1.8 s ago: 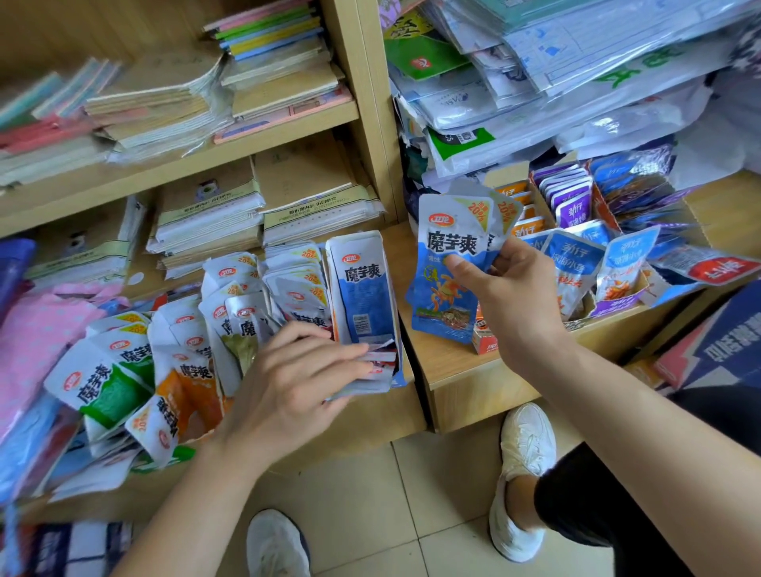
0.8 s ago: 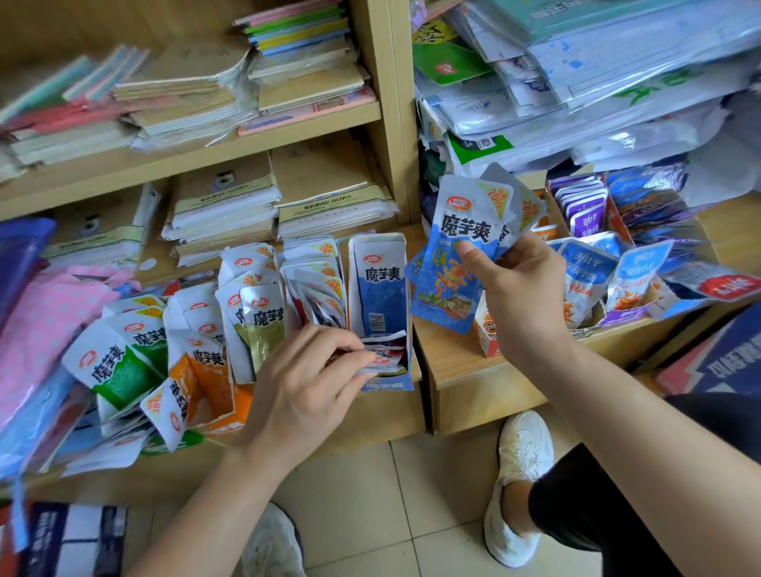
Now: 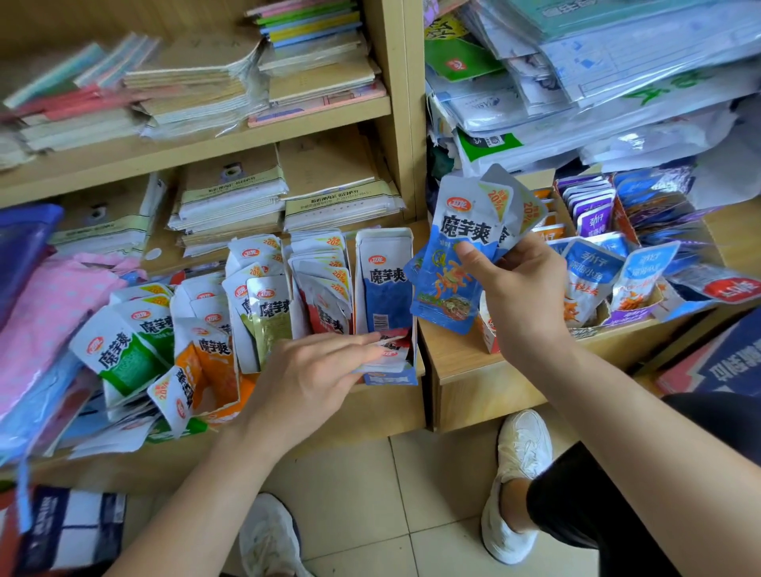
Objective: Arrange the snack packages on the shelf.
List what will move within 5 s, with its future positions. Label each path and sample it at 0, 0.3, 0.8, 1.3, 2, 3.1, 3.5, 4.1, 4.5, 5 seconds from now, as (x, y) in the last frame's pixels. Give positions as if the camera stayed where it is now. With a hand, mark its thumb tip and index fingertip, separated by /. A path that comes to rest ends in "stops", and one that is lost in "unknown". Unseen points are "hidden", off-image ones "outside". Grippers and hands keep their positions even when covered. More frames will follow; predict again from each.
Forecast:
bunch of blue snack packets: (461, 252) (447, 244) (387, 311) (384, 324) (388, 290) stops
gold snack packet: (383, 360) (355, 342) (248, 320) (256, 317) (291, 337) (270, 352) (283, 268) (246, 319) stops
green snack packet: hidden hidden hidden hidden hidden (241, 402) (122, 383) (199, 358) (265, 329) (243, 313)
pair of red snack packets: (390, 347) (370, 315) hidden hidden hidden (164, 450) (26, 443) (109, 404) (172, 399) outside
left hand: (358, 358)/(380, 345) (321, 339)/(311, 348) (207, 322)/(199, 319) (218, 322)/(204, 321) (252, 338)/(247, 324) (214, 445)/(214, 416) (90, 426)/(71, 403) (162, 409)/(147, 379) (192, 395)/(177, 380) outside
right hand: (462, 246)/(469, 235) (448, 239)/(457, 233) (383, 293)/(401, 278) (377, 388)/(397, 297) (360, 339)/(366, 289) (282, 372)/(267, 389) (272, 298)/(300, 314) (211, 394)/(225, 362) (239, 384)/(249, 354) (227, 324)/(232, 339)

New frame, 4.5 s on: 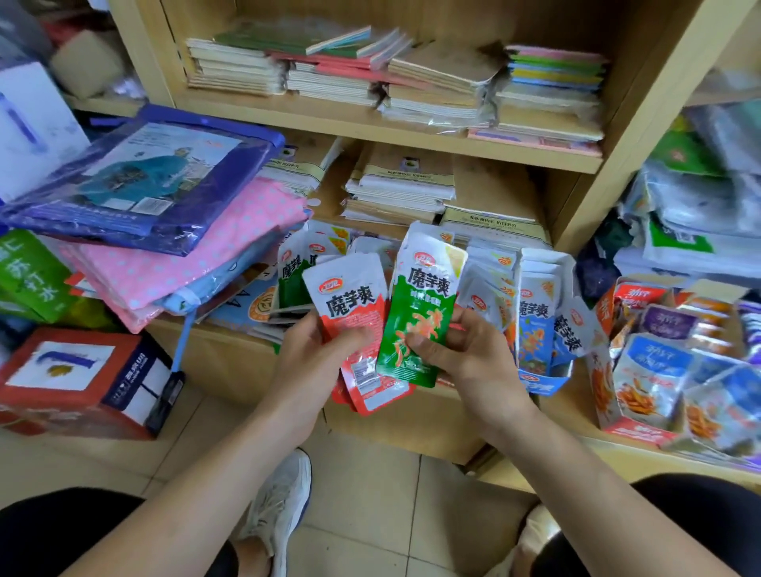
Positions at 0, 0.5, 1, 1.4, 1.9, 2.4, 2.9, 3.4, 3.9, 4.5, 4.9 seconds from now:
green snack packet: (421, 307) (408, 285) (319, 271) (322, 258) stops
pair of red snack packets: (358, 327) (223, 284) (202, 287) (267, 295) (341, 287) (528, 265) (566, 303) (480, 297) (479, 316) stops
red snack packet: hidden hidden hidden (221, 326) (264, 294) (360, 282) (468, 281) (463, 284) (448, 300) (462, 313) (462, 313)
left hand: (375, 332)/(368, 315) (229, 281)/(219, 264) (199, 285)/(187, 271) (267, 303)/(252, 280) (304, 308)/(297, 280) (357, 282)/(367, 287) (465, 304)/(457, 302) (460, 313)/(461, 293) (446, 307)/(440, 304) (347, 292)/(352, 267) (317, 338)/(322, 318)
right hand: (411, 342)/(420, 322) (415, 288)/(417, 303) (332, 266)/(328, 269) (290, 314)/(300, 293) (354, 298)/(360, 290) (520, 291)/(522, 277) (560, 316)/(567, 315) (467, 319)/(490, 334) (448, 354)/(463, 323) (447, 370)/(461, 364) (385, 341)/(394, 314)

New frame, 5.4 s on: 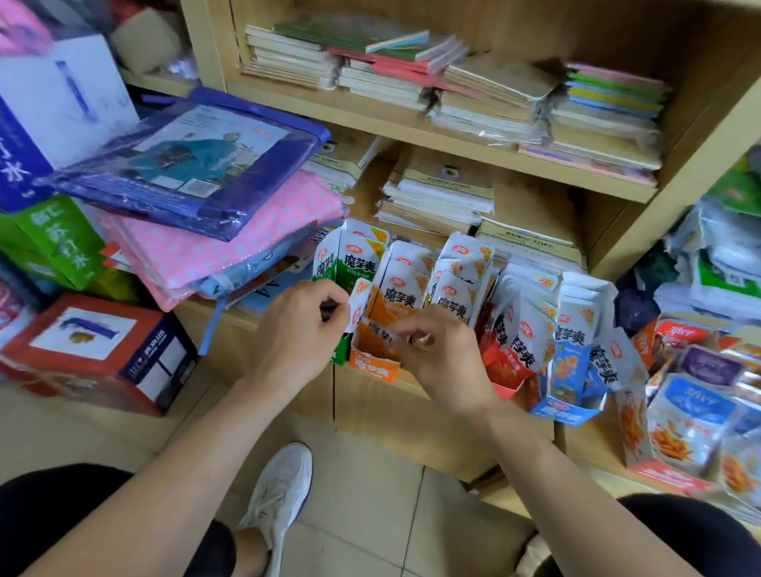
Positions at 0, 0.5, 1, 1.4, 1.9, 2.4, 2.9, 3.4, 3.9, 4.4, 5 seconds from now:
orange snack packet: (363, 315) (381, 336) (397, 316) (390, 317) (390, 323) stops
bunch of green snack packets: hidden (328, 311) (329, 295) (318, 285) (323, 285) (324, 289) (326, 287) (325, 280) (329, 286) (343, 273) (344, 288)
pair of gold snack packets: hidden (318, 326) (326, 312) (319, 307) (320, 306) (323, 308) (335, 322) (336, 319) (335, 327) (327, 331) (268, 275)
red snack packet: hidden hidden hidden hidden hidden hidden hidden hidden hidden (337, 320) (306, 256)
left hand: (343, 302)/(345, 302) (313, 329)/(337, 291) (314, 290)/(317, 285) (294, 280)/(296, 278) (292, 290)/(300, 277) (310, 307)/(301, 293) (313, 313)/(321, 308) (310, 315)/(326, 295) (316, 322)/(326, 311) (317, 333)/(323, 325) (221, 249)/(224, 239)
right hand: (398, 338)/(390, 333) (385, 349)/(373, 301) (405, 318)/(418, 272) (386, 289)/(390, 265) (346, 281)/(341, 277) (344, 293)/(340, 286) (345, 281)/(345, 280) (351, 283)/(350, 280) (348, 276)/(352, 278) (368, 252)/(374, 262) (355, 266)/(360, 270)

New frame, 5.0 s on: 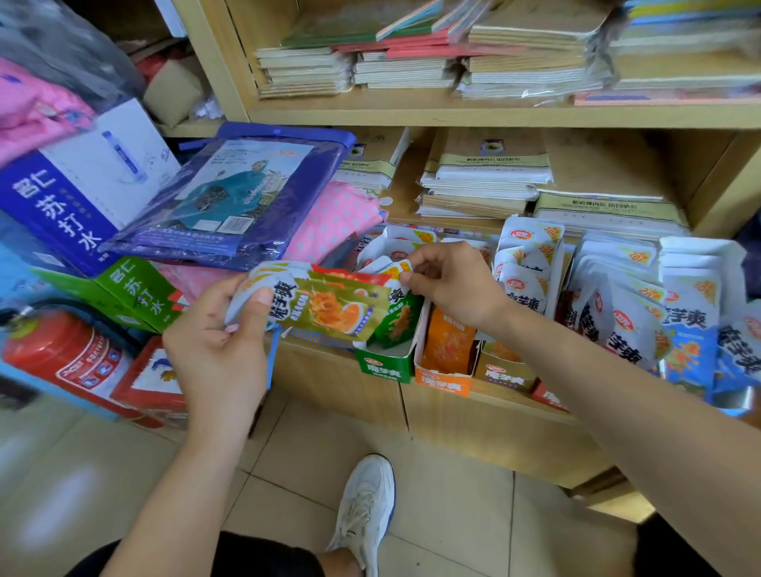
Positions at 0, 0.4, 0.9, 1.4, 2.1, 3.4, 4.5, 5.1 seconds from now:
bunch of green snack packets: (395, 300) (390, 336) stops
pair of gold snack packets: (312, 305) (279, 278) (425, 326) (585, 435) (675, 470) (508, 319) (518, 311) (556, 315)
red snack packet: (347, 277) (304, 233) (483, 296) (528, 376) (580, 470) (432, 376) (705, 387) (657, 366)
left hand: (260, 287)/(262, 276) (218, 280)/(219, 280) (374, 288)/(371, 277) (529, 348)/(512, 386) (602, 455)/(562, 395) (423, 335)/(395, 304) (545, 279)/(530, 229) (556, 339)/(567, 284)
right hand: (403, 275)/(409, 278) (405, 360)/(389, 313) (518, 350)/(523, 262) (582, 478)/(596, 449) (676, 494)/(645, 472) (497, 384)/(518, 305) (700, 400)/(708, 396) (653, 379)/(666, 381)

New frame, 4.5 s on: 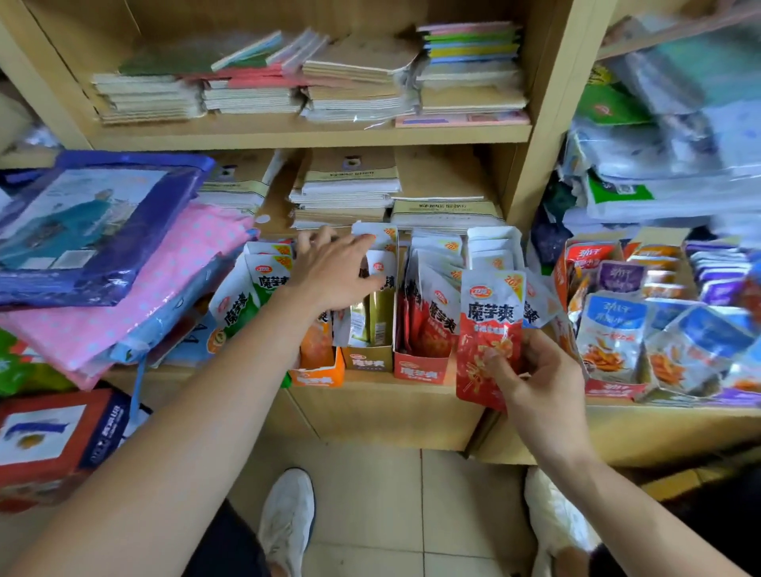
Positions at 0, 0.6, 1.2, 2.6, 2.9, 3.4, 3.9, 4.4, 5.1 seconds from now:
orange snack packet: (316, 341) hidden hidden (311, 332) (302, 351) (277, 343) stops
pair of gold snack packets: (371, 303) (382, 300) (374, 290) (380, 263) stops
red snack packet: (490, 338) (457, 322) (456, 319) (426, 329) (424, 330) (510, 300) (509, 260) (428, 290) (450, 298)
left hand: (387, 274)/(373, 233) (386, 321)/(390, 275) (380, 303)/(357, 246) (316, 340)/(313, 311) (315, 355)/(312, 336) (428, 332)/(441, 266) (396, 300)/(402, 296) (402, 310)/(408, 294) (432, 317)/(432, 296)
right hand: (488, 349)/(493, 344) (458, 339)/(468, 339) (460, 336)/(465, 333) (440, 342)/(449, 342) (440, 342)/(449, 341) (506, 315)/(515, 324) (489, 286)/(507, 301) (444, 327)/(444, 307) (469, 346)/(455, 331)

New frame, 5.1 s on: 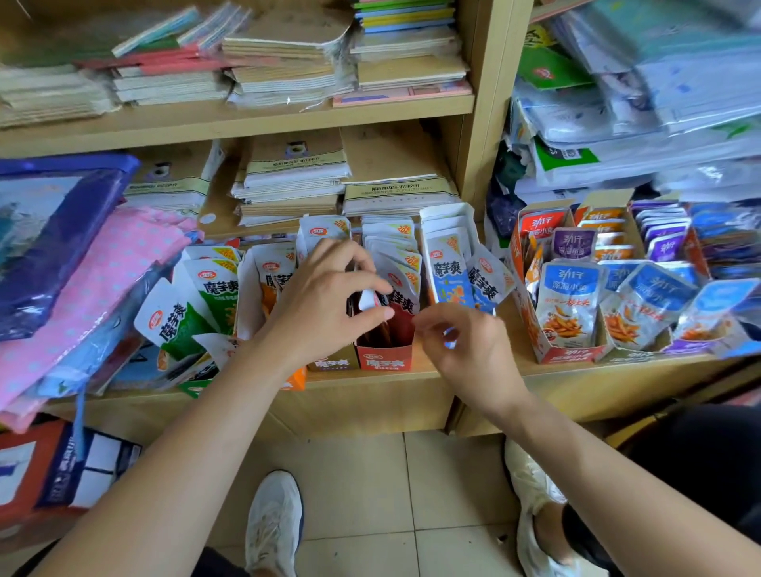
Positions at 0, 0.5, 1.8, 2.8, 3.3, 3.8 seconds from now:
left hand: (388, 306)/(388, 284) (374, 318)/(384, 287) (395, 276)/(396, 257) (459, 299)/(447, 293) (449, 316)/(438, 305) (449, 312)/(439, 303)
right hand: (430, 331)/(414, 318) (396, 353)/(381, 305) (458, 321)/(447, 294) (471, 296)/(459, 260) (447, 269)/(452, 224) (454, 259)/(460, 217)

